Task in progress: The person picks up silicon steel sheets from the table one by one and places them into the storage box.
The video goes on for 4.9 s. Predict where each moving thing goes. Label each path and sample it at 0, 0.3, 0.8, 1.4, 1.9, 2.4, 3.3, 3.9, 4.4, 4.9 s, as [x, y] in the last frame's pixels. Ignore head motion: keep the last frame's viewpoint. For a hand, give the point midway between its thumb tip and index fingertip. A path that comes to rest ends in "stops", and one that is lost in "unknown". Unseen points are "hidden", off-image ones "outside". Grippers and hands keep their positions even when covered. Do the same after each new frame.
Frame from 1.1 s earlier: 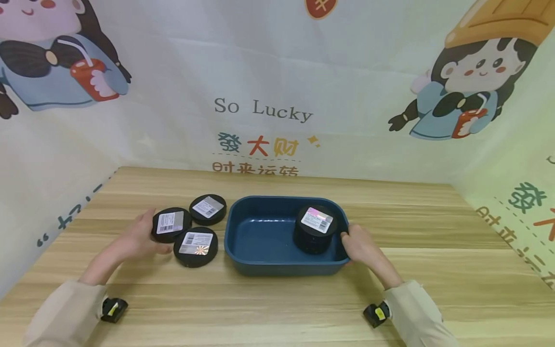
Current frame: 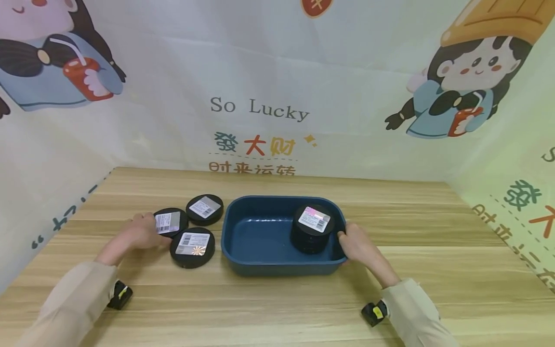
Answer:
black round disc with label: [168, 224] [169, 223] [169, 223] [159, 221] [159, 205] [176, 202] [218, 208] [240, 212] [252, 215] [259, 221]
left hand: [163, 230] [165, 227] [167, 222] [159, 220] [160, 204] [177, 201] [219, 206] [238, 208] [248, 211] [254, 216]

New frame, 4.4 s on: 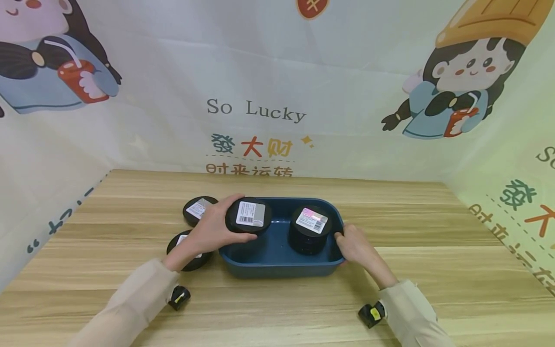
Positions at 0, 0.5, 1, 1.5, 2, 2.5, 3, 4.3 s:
black round disc with label: [249, 217] [256, 223] [260, 226] [262, 232] [263, 234] [261, 238] stops
left hand: [245, 212] [252, 217] [256, 221] [257, 226] [257, 228] [253, 237] [252, 239] [230, 205]

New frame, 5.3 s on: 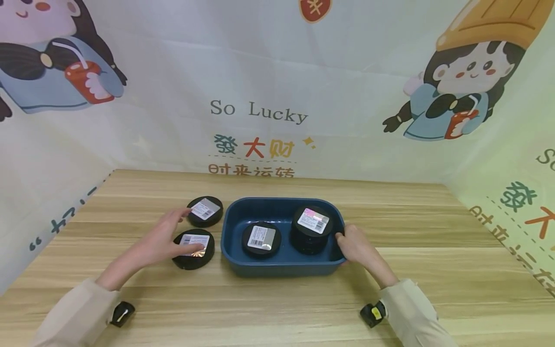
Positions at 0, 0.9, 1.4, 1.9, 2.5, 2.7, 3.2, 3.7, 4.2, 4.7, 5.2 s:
black round disc with label: [193, 249] [193, 249] [193, 248] [192, 247] [189, 228] [189, 223] [188, 211] [194, 207] [208, 207] [223, 209] [242, 216]
left hand: [197, 224] [191, 248] [193, 246] [190, 246] [188, 227] [189, 222] [188, 209] [194, 205] [205, 205] [220, 209] [237, 213]

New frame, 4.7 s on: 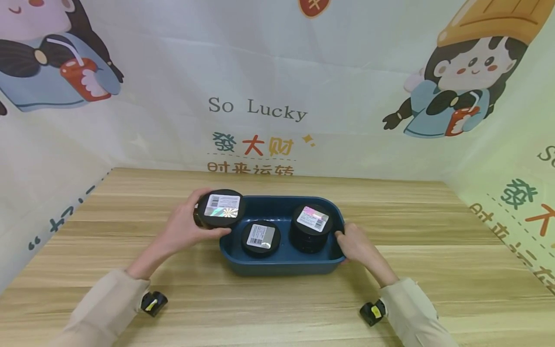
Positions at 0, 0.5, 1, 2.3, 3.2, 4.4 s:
black round disc with label: [221, 208] [240, 215] [249, 220] [259, 232] stops
left hand: [219, 207] [236, 212] [245, 216] [253, 226] [252, 232] [256, 228]

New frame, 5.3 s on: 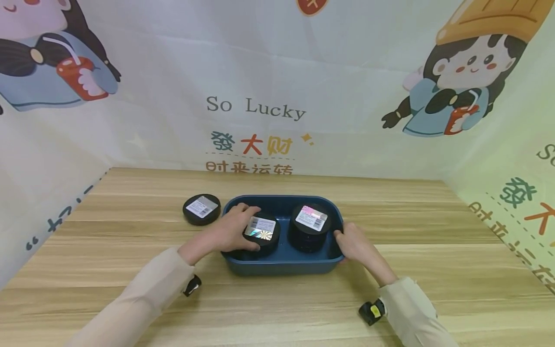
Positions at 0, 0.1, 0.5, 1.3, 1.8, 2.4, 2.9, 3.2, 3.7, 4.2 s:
left hand: [255, 223] [253, 216] [237, 197] [206, 193] [197, 198] [198, 207] [199, 214] [200, 216] [200, 212] [200, 209]

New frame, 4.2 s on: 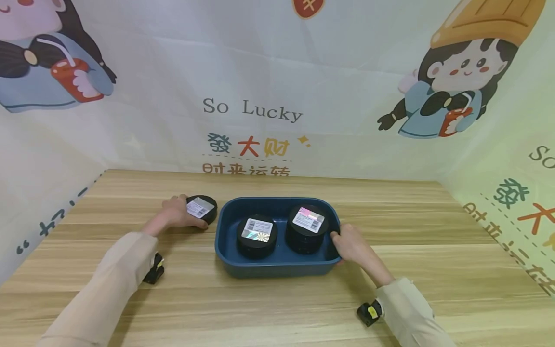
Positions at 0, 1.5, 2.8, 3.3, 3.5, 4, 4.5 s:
black round disc with label: [199, 209] [195, 190] [237, 207] [248, 213] [251, 216] [254, 224] [255, 227]
left hand: [197, 211] [195, 190] [235, 205] [246, 210] [248, 212] [250, 220] [249, 222]

